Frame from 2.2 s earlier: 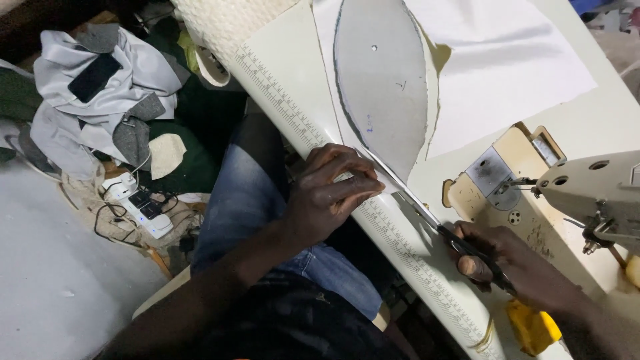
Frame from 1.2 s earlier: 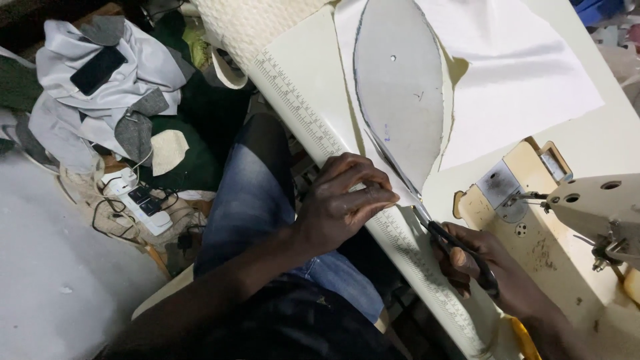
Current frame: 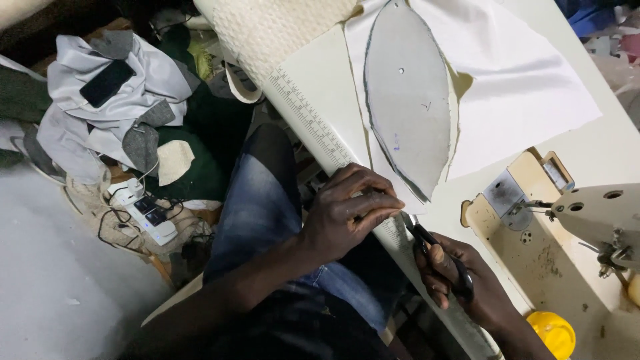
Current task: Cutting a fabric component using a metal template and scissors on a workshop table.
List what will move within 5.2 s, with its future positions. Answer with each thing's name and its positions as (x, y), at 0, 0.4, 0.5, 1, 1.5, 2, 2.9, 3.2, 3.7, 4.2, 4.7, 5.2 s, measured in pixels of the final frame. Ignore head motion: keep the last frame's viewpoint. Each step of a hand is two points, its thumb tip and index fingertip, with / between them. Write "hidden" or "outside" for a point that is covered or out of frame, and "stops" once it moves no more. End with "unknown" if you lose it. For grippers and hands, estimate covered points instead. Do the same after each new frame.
black-handled scissors: (414, 212) (408, 191) (405, 191) (397, 188) (390, 175) (385, 168) (379, 153) (374, 139) (369, 136) (370, 121) (366, 107) (367, 109)
white fabric sheet: (492, 80) (479, 76) (480, 76) (477, 75) (476, 69) (478, 70) (480, 68) (505, 60) (504, 59) (502, 53) (508, 56) (519, 61)
left hand: (400, 204)/(403, 200) (396, 205)/(398, 201) (395, 205)/(396, 203) (392, 205)/(392, 200) (389, 204)/(390, 198) (381, 208)/(383, 204) (366, 204)/(367, 206) (368, 207)/(370, 201) (359, 205)/(361, 199) (352, 203)/(354, 196) (342, 206)/(345, 201) (339, 213)/(341, 208)
right hand: (430, 246)/(428, 272) (435, 229)/(424, 261) (430, 226)/(418, 258) (421, 228)/(417, 258) (411, 209)/(417, 261) (408, 201)/(396, 247) (403, 173)/(382, 210) (398, 159)/(382, 218) (386, 153)/(382, 211) (383, 140)/(371, 170) (383, 108)/(378, 175) (357, 168)/(381, 116)

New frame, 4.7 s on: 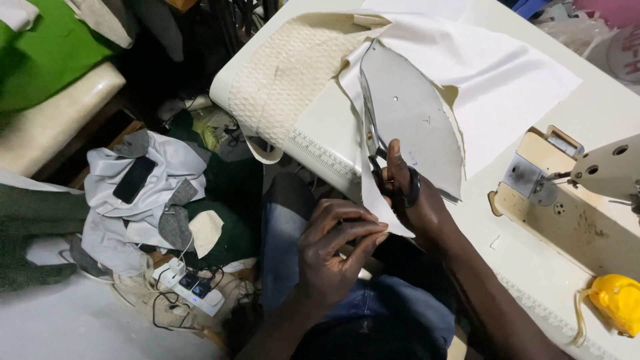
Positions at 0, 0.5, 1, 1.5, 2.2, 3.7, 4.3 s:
black-handled scissors: (375, 142) (373, 141) (374, 140) (373, 128) (375, 118) (378, 102) (378, 98)
white fabric sheet: (478, 78) (486, 80) (492, 80) (495, 81) (497, 83) (509, 81) (506, 82)
left hand: (384, 229)/(386, 224) (384, 236)/(385, 231) (382, 237)/(384, 233) (384, 240)/(385, 236) (384, 245)/(385, 240) (378, 253)/(378, 248) (362, 251)/(360, 247)
right hand: (390, 139)/(403, 194) (380, 192)/(388, 144) (381, 142)/(395, 191) (382, 126)/(376, 178) (375, 116)/(391, 180) (376, 98)/(372, 160) (382, 92)/(363, 150)

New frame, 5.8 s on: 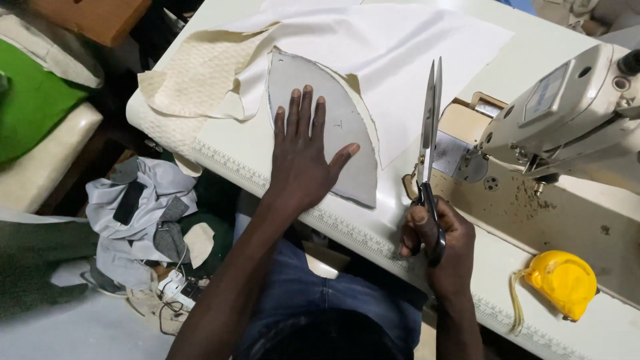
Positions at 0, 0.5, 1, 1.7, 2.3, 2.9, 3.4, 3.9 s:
black-handled scissors: (427, 160) (431, 161) (429, 162) (430, 160) (429, 162) (427, 163) (394, 158) (426, 159)
leaf-shaped metal template: (322, 126) (326, 151) (324, 151) (325, 150) (324, 153) (316, 148) stops
left hand: (356, 147)/(321, 96) (360, 127)/(337, 84) (353, 130)/(331, 85) (390, 187)/(354, 131) (393, 234)/(361, 157) (342, 203)/(357, 173) (331, 198)/(359, 165) (353, 210)/(366, 188)
right hand: (413, 208)/(410, 223) (419, 206)/(412, 222) (418, 205)/(411, 222) (419, 206)/(413, 221) (419, 205)/(412, 222) (418, 204)/(409, 221) (347, 222)/(370, 209) (364, 212)/(385, 206)

